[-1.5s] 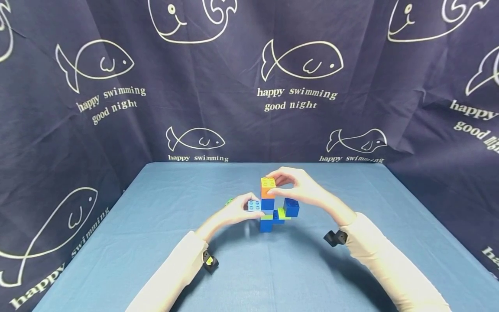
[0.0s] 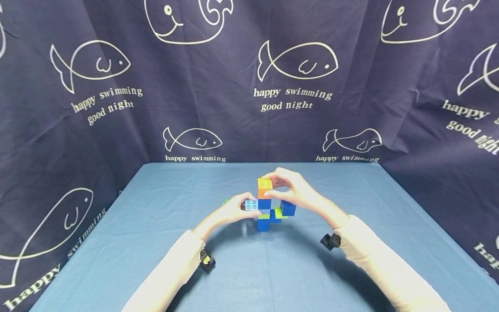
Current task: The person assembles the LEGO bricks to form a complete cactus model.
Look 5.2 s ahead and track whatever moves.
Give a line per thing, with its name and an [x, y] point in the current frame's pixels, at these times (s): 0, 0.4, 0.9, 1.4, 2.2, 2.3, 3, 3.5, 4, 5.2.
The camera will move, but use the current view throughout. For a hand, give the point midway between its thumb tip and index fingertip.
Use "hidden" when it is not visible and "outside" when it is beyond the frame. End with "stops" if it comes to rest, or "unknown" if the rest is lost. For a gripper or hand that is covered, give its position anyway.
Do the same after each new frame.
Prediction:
left hand: [262, 211] [263, 212] [262, 212] [263, 211] [261, 207] [258, 203] [243, 193] [238, 200] stops

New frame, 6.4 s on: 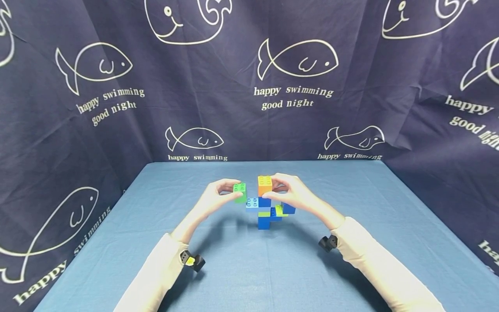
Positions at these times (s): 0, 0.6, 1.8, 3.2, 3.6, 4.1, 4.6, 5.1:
orange-yellow LEGO brick: [264, 185] [265, 186] [264, 186] [264, 185] [264, 184] [261, 177] [260, 174] [262, 173]
right hand: [269, 192] [269, 191] [268, 191] [269, 191] [268, 189] [274, 190] [282, 197] [285, 197]

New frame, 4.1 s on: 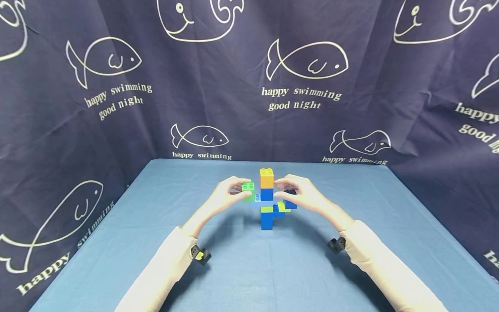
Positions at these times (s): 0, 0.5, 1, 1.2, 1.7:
right hand: [279, 191] [288, 199] stops

